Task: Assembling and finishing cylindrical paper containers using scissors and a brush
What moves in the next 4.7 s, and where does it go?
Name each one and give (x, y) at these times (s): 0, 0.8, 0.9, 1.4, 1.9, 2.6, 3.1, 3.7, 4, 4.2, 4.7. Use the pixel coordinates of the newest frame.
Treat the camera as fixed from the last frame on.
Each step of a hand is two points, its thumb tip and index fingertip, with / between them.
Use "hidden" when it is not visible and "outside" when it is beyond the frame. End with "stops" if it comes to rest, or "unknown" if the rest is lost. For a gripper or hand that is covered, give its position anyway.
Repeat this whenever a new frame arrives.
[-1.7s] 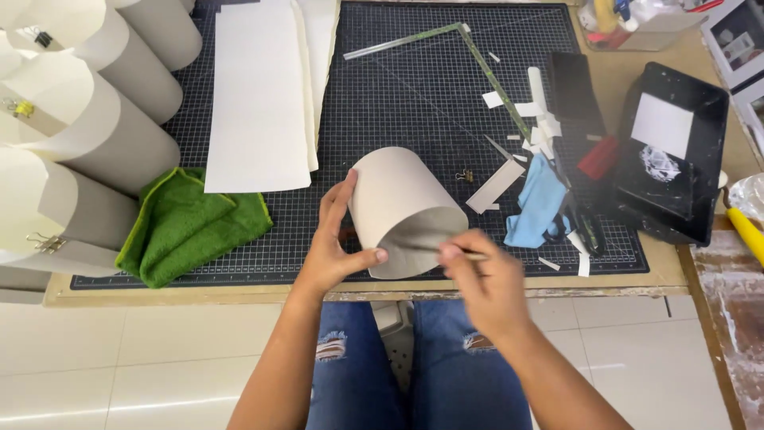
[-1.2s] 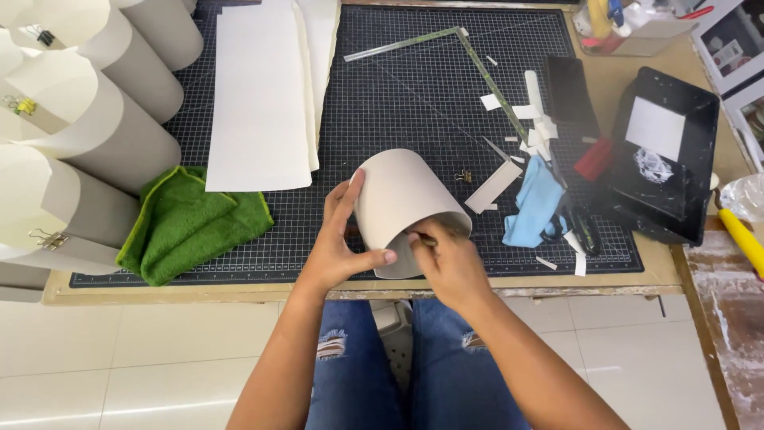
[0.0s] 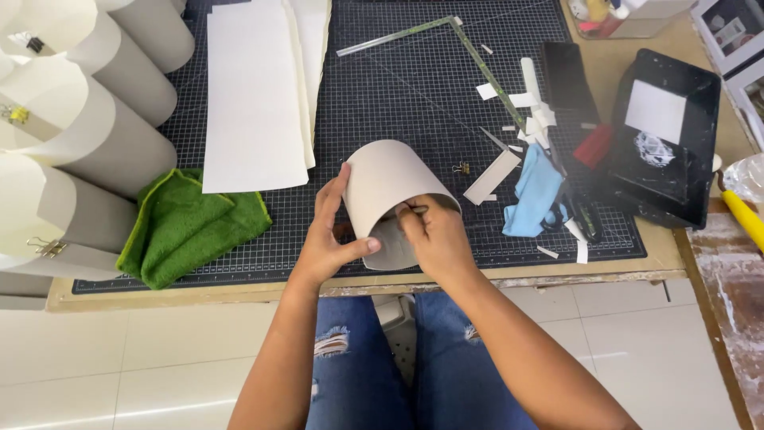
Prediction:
grey cardboard cylinder container: (398, 203) (402, 205) (403, 203) (407, 210) (413, 207) (407, 205) (393, 204) (390, 203) (394, 208) stops
thin glue brush: (412, 210) (421, 222) (415, 229) (431, 251) (454, 260) (432, 238) (391, 216) (401, 232) (395, 231) (424, 261) (416, 243)
left hand: (384, 247)/(347, 168) (388, 250)/(350, 168) (390, 250)/(350, 168) (398, 256)/(357, 169) (403, 257)/(363, 169) (394, 248)/(355, 166) (373, 246)/(339, 171) (369, 250)/(336, 174) (378, 256)/(340, 176) stops
right hand: (406, 207)/(402, 213) (413, 226)/(411, 226) (406, 235)/(405, 233) (433, 252)/(430, 254) (455, 253)/(455, 262) (431, 232)/(429, 241) (396, 210)/(391, 214) (405, 231)/(401, 236) (408, 233)/(405, 236) (427, 251)/(422, 262) (421, 241)/(417, 245)

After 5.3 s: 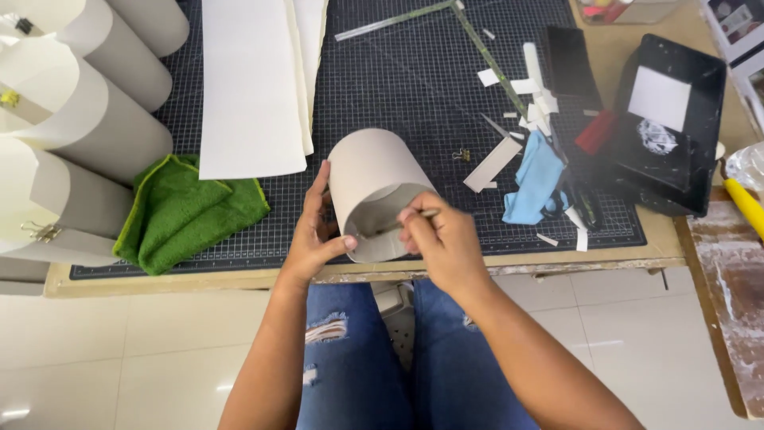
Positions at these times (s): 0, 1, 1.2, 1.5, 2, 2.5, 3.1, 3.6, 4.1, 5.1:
grey cardboard cylinder container: (381, 193) (375, 196) (377, 197) (371, 198) (378, 197) (385, 200) (398, 206) (393, 198) (370, 187) (383, 173)
thin glue brush: (399, 221) (376, 208) (379, 205) (386, 252) (405, 249) (412, 254) (434, 261) (501, 255) (600, 208) (742, 140)
left hand: (361, 247)/(327, 165) (356, 256)/(320, 173) (358, 257)/(320, 173) (354, 262)/(315, 175) (362, 264)/(320, 176) (367, 265)/(323, 176) (383, 261)/(340, 168) (376, 250)/(332, 162) (350, 229)/(316, 165) (367, 221)/(325, 155)
right hand: (400, 213)/(398, 221) (377, 208)/(374, 212) (375, 208)/(374, 207) (390, 242)/(386, 251) (408, 239)/(402, 247) (419, 251)/(415, 260) (440, 252)/(436, 258) (526, 243)/(515, 248) (721, 135)/(717, 136) (725, 133)/(720, 132)

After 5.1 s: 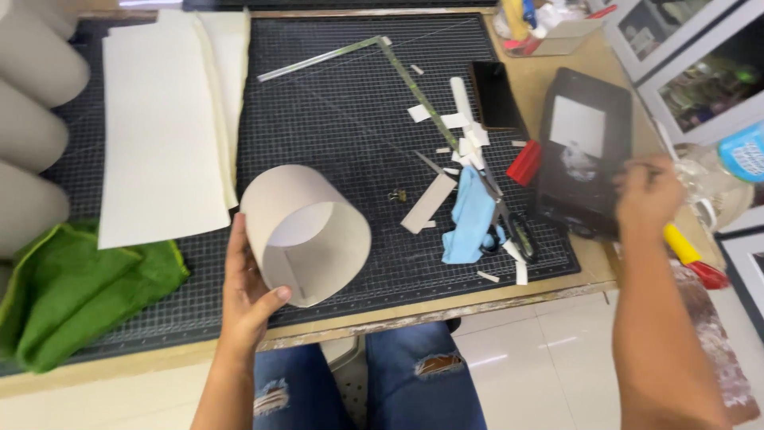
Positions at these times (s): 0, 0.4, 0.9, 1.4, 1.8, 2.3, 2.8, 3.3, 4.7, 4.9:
grey cardboard cylinder container: (304, 234) (299, 243) (300, 249) (302, 252) (300, 248) (301, 251) (302, 251) stops
thin glue brush: (652, 171) (620, 185) (343, 321) (309, 283) (306, 268) (326, 260) (333, 311) (341, 312) (346, 281) (328, 281)
left hand: (288, 290)/(238, 219) (285, 306)/(231, 229) (299, 322)/(234, 239) (301, 325)/(238, 238) (301, 326)/(238, 239) (301, 328)/(238, 240) (299, 326)/(238, 240) (299, 327)/(236, 240) (308, 323)/(249, 231) (306, 322)/(250, 230)
right hand: (637, 164)/(633, 163) (670, 195)/(652, 189) (360, 310)/(349, 315) (308, 287)/(310, 285) (305, 269)/(305, 271) (314, 265)/(311, 273) (338, 303)/(333, 310) (344, 298)/(339, 308) (348, 286)/(345, 293) (326, 288)/(324, 284)

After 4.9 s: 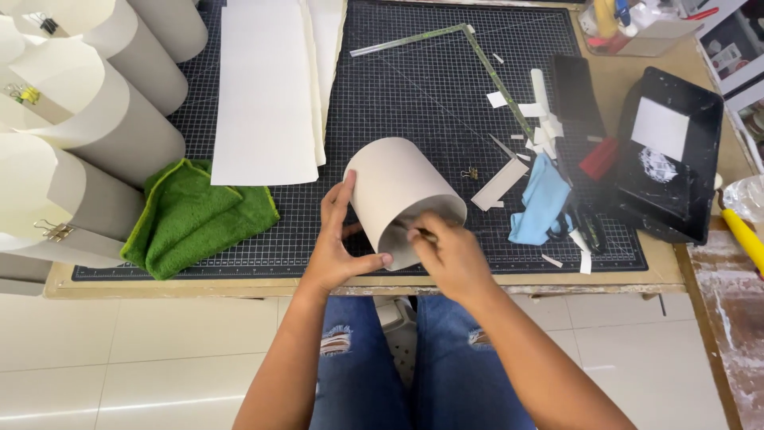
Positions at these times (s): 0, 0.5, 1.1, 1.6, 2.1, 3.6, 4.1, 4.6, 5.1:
grey cardboard cylinder container: (403, 202) (409, 202) (413, 200) (416, 196) (419, 193) (423, 179) (419, 176) (432, 173) (439, 169)
thin glue brush: (418, 232) (447, 253) (430, 224) (431, 223) (434, 210) (422, 196) (411, 195) (430, 191) (453, 170)
left hand: (395, 264)/(354, 177) (398, 264)/(358, 173) (404, 260)/(367, 170) (407, 254)/(372, 162) (412, 244)/(376, 155) (403, 206)/(374, 137) (397, 199)/(370, 137) (419, 199)/(385, 133) (436, 188)/(399, 127)
right hand: (416, 237)/(413, 235) (451, 243)/(448, 256) (432, 230)/(426, 233) (433, 231)/(432, 230) (429, 213)/(430, 204) (418, 201)/(414, 198) (410, 198)/(404, 193) (424, 198)/(416, 193) (441, 180)/(437, 179)

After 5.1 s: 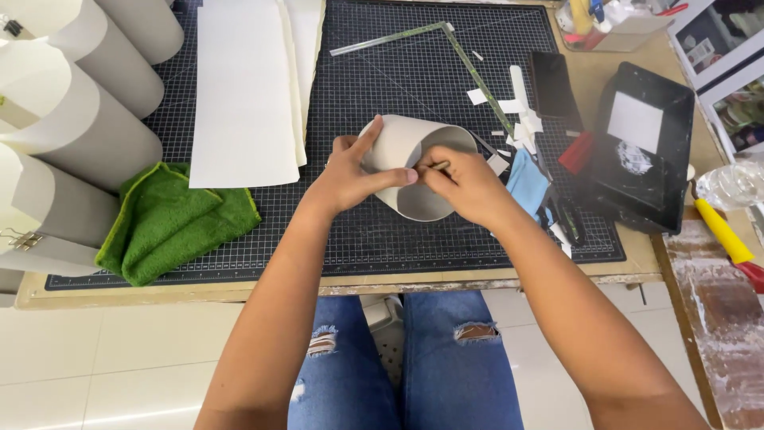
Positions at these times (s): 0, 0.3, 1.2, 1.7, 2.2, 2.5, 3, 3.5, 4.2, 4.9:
grey cardboard cylinder container: (418, 166) (421, 162) (420, 174) (424, 175) (437, 174) (440, 172) (439, 180) (437, 184) (433, 183) (425, 186)
thin glue brush: (432, 167) (440, 158) (434, 180) (438, 192) (463, 182) (458, 186) (464, 208) (456, 215) (445, 212) (466, 226)
left hand: (414, 185)/(378, 126) (421, 179)/(383, 121) (418, 199)/(384, 128) (424, 209)/(394, 133) (443, 201)/(412, 127) (447, 196)/(417, 127) (444, 206)/(419, 130) (436, 216)/(418, 134) (425, 219)/(413, 133) (410, 224)/(404, 136)
right hand: (420, 177)/(417, 177) (434, 166)/(433, 158) (424, 181)/(419, 179) (436, 197)/(433, 194) (452, 191)/(450, 181) (453, 195)/(451, 190) (465, 214)/(466, 212) (458, 219)/(456, 218) (439, 213)/(438, 210) (468, 218)/(460, 226)

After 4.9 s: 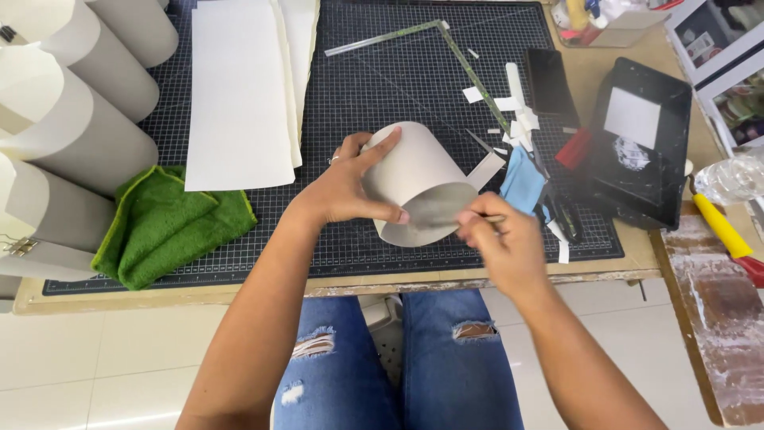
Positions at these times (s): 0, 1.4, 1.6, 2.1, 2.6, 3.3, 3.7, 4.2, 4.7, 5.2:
grey cardboard cylinder container: (418, 183) (403, 184) (396, 186) (392, 188) (388, 191) (381, 190) (380, 190) (379, 193) (387, 194) (395, 195)
thin glue brush: (460, 222) (405, 209) (423, 220) (391, 209) (389, 224) (376, 213) (375, 213) (402, 261) (408, 227) (416, 243)
left hand: (403, 221)/(397, 133) (376, 234)/(370, 142) (370, 238)/(363, 145) (365, 245)/(353, 148) (362, 248)/(348, 151) (355, 251)/(334, 153) (355, 251)/(333, 154) (354, 250)/(330, 153) (366, 252)/(344, 153) (372, 248)/(354, 150)
right hand: (462, 214)/(454, 222) (410, 215)/(406, 214) (425, 213)/(416, 221) (392, 212)/(392, 212) (398, 230)/(392, 231) (378, 219)/(378, 218) (383, 211)/(377, 214) (414, 240)/(404, 253) (415, 232)/(410, 235) (426, 234)/(420, 241)

